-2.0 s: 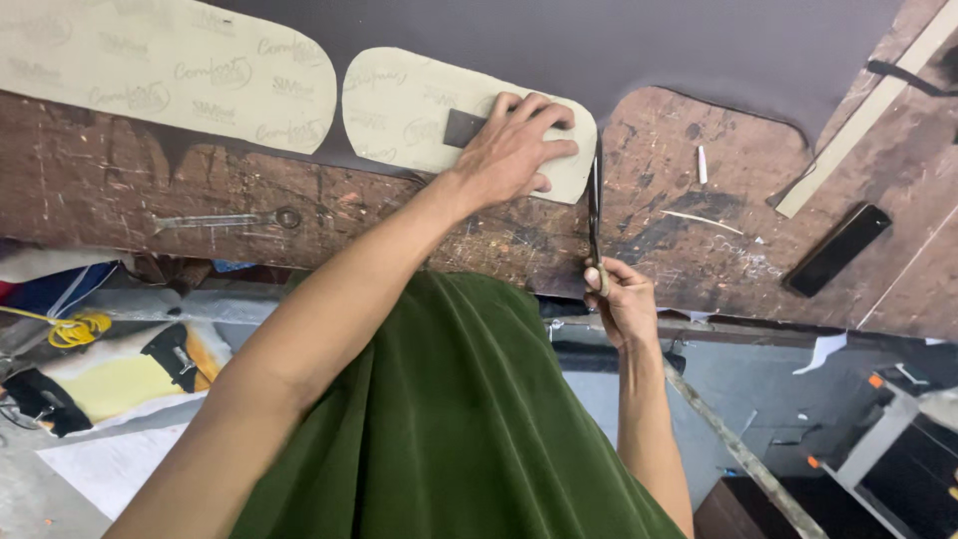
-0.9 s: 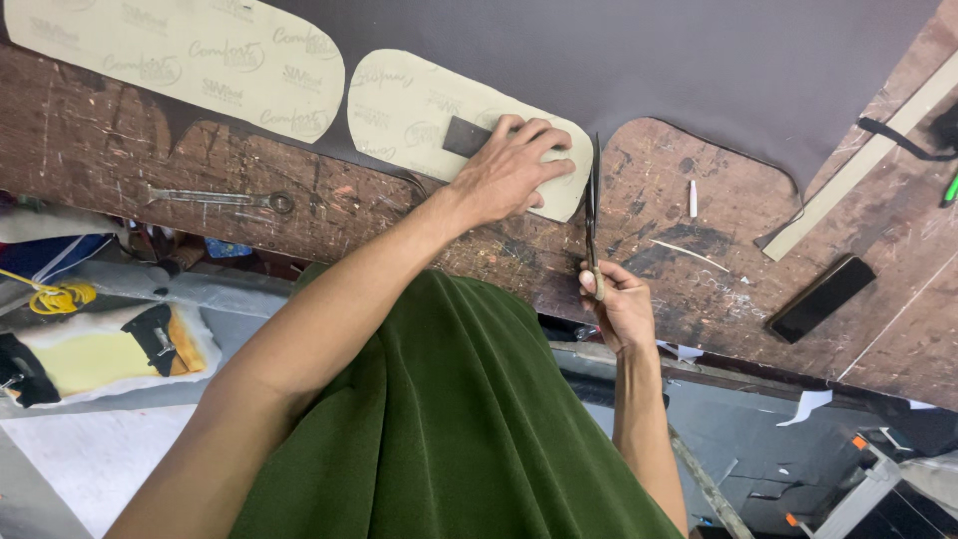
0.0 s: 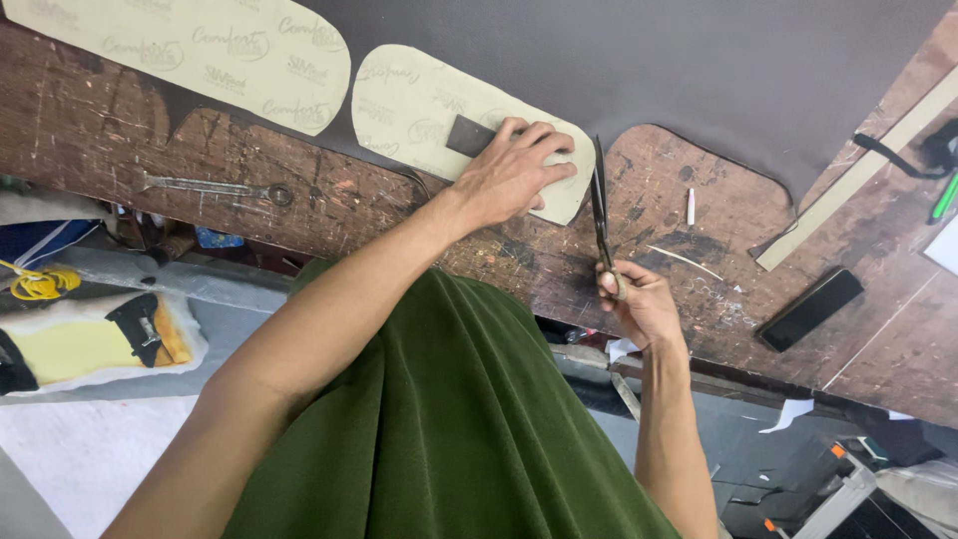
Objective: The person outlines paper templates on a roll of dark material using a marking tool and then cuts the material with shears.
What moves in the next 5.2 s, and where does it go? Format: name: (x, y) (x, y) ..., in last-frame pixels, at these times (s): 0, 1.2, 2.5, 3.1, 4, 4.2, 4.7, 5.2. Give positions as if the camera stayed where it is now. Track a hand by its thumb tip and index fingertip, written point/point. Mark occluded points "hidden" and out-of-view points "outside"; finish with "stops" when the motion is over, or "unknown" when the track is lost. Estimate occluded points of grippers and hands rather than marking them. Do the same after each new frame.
large metal shears: (603, 228) (617, 218) (624, 204) (641, 190) (647, 163) (650, 155) (646, 147) (636, 148)
right hand: (603, 276)/(602, 266) (625, 265)/(624, 256) (640, 248)/(638, 237) (676, 231)/(670, 216) (688, 205)/(680, 183) (693, 192)/(685, 175) (690, 182)/(684, 166) (676, 188)/(669, 169)

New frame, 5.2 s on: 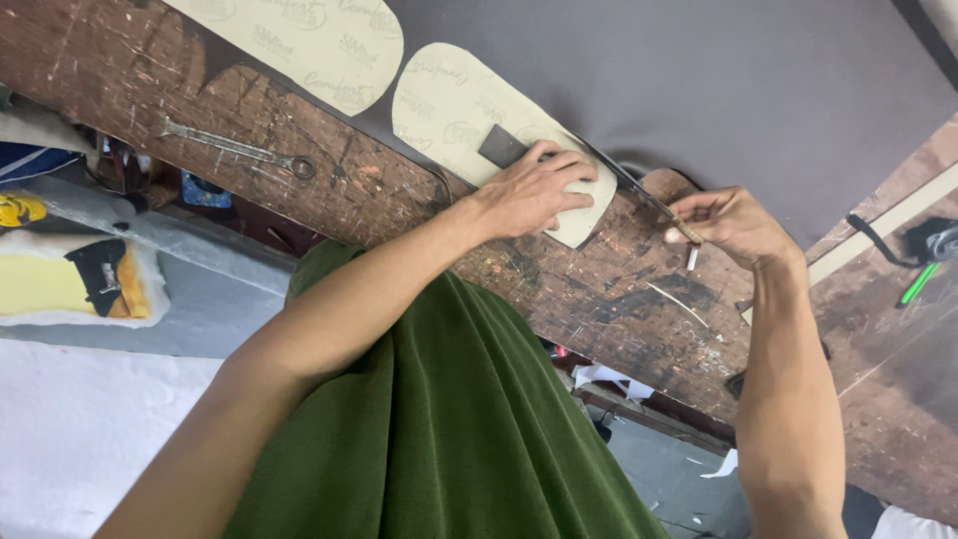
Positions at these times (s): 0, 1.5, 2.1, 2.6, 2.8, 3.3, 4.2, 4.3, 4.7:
large metal shears: (645, 193) (612, 160) (608, 152) (596, 146) (582, 135) (569, 126) (563, 118) (567, 118) (574, 116)
left hand: (551, 223)/(591, 203) (559, 224)/(594, 207) (465, 128)/(477, 94) (467, 134)/(477, 92) (467, 135)/(478, 93) (468, 135)/(479, 92) (479, 139)/(485, 92) stops
right hand: (674, 237)/(670, 218) (646, 204)/(643, 185) (643, 205)/(636, 178) (630, 195)/(627, 176) (616, 187)/(616, 169) (600, 172)/(602, 157) (598, 158)/(598, 143) (600, 157)/(599, 140) (615, 147)/(613, 136)

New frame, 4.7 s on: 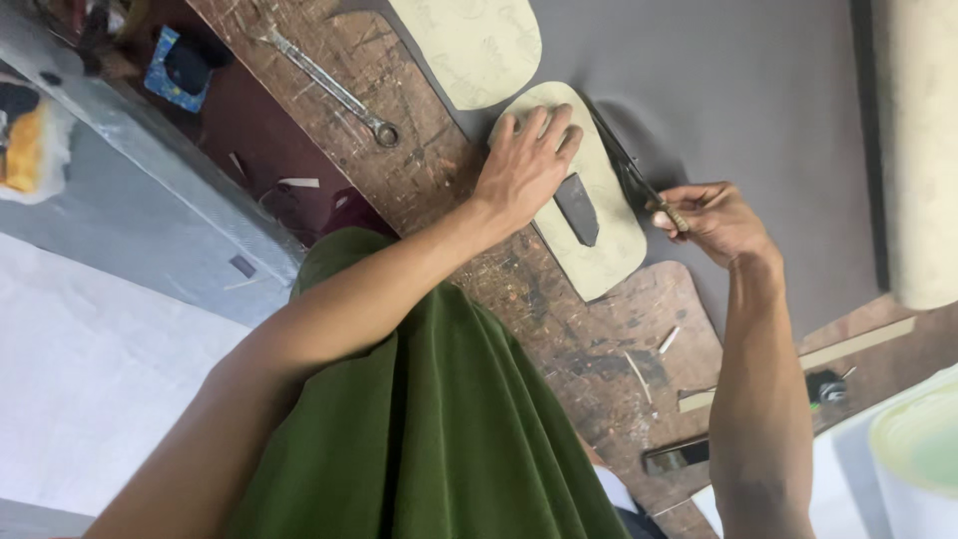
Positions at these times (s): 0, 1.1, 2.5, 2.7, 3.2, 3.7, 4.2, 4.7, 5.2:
large metal shears: (633, 171) (642, 154) (650, 101) (650, 97) (651, 81) (649, 66) (645, 50) (640, 37) (620, 50)
right hand: (662, 213)/(659, 201) (674, 200)/(670, 184) (703, 134)/(699, 117) (706, 131)/(701, 114) (710, 112)/(708, 91) (716, 90)/(712, 62) (712, 60)/(708, 30) (721, 51)/(735, 22) (707, 54)/(701, 27)

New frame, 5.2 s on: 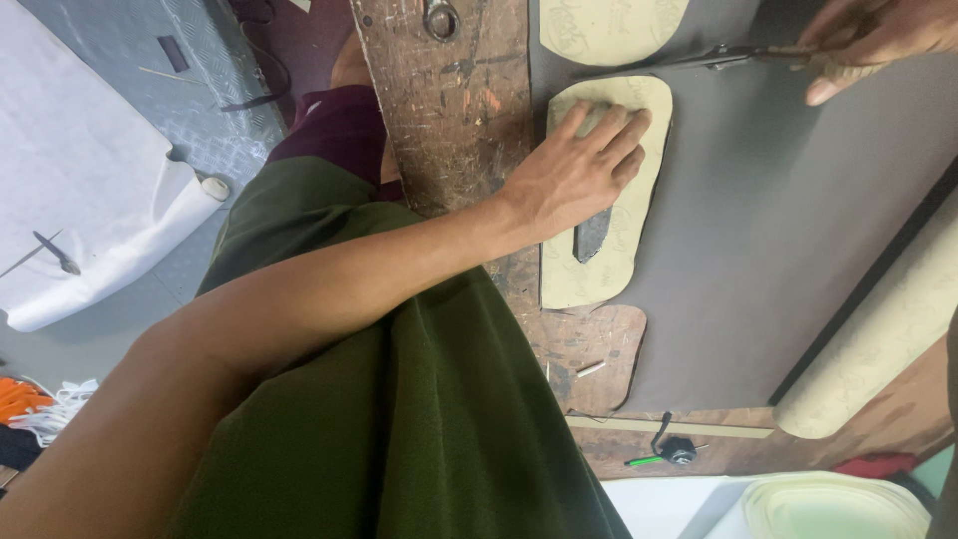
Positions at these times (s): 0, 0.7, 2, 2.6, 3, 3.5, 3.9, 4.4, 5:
large metal shears: (723, 55) (707, 42) (672, 50) (640, 57) (773, 138) (632, 348) (604, 372) (621, 315) (619, 296)
left hand: (596, 175)/(626, 140) (594, 178)/(621, 146) (592, 183)/(619, 149) (595, 183)/(623, 147) (622, 147)/(648, 107) (585, 253)/(580, 246) (580, 252)/(577, 249) (589, 253)/(588, 255) (602, 247)/(594, 244)
right hand: (811, 106)/(819, 70) (806, 94)/(813, 60) (775, 63)/(766, 31) (721, 84)/(714, 41) (734, 237)/(752, 221) (614, 398)/(615, 378) (596, 412)/(599, 389) (618, 365)/(617, 346) (621, 344)/(621, 327)

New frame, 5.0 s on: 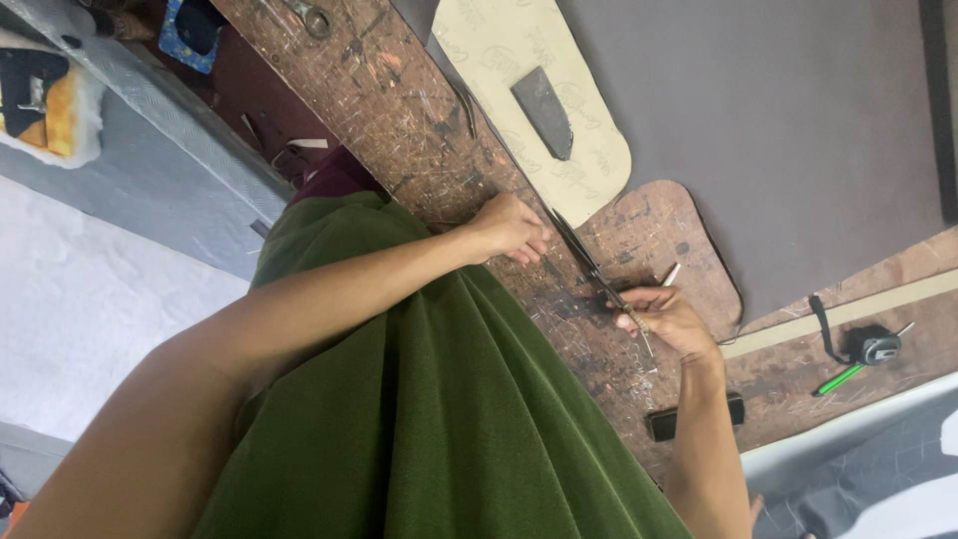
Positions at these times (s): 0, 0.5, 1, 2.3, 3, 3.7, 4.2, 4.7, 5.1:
large metal shears: (597, 274) (596, 271) (594, 274) (598, 272) (591, 267) (583, 259) (582, 257) (573, 247) (570, 239)
right hand: (620, 319)/(615, 303) (618, 315)/(615, 301) (616, 324)/(613, 310) (617, 320)/(612, 303) (610, 316)/(609, 297) (603, 307)/(601, 290) (603, 306)/(601, 290) (594, 295)/(592, 280) (592, 288)/(590, 271)

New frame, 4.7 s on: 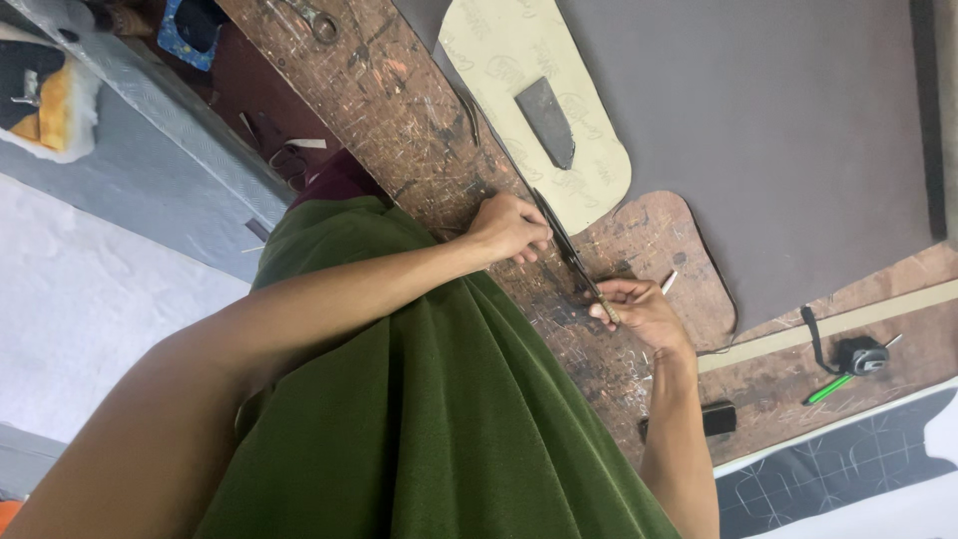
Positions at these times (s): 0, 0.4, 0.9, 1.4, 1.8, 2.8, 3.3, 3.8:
large metal shears: (573, 259) (570, 251) (564, 239) (555, 227) (553, 216) (529, 192) (518, 173) (526, 187)
thin offcut strip of dark material: (546, 226) (545, 226) (545, 226) (541, 228) (544, 225) (527, 207) (525, 204) (528, 215)
left hand: (545, 233)/(547, 235) (544, 234)/(546, 236) (544, 236)/(546, 237) (544, 242)/(544, 243) (549, 246)/(549, 246) (541, 249)/(544, 246) (547, 249)/(543, 250) (478, 142)/(473, 153)
right hand: (592, 308)/(591, 293) (591, 300)/(589, 284) (584, 288)/(583, 271) (576, 282)/(575, 266) (577, 273)/(574, 256) (556, 248)/(552, 234) (547, 233)/(543, 220) (552, 240)/(549, 226)

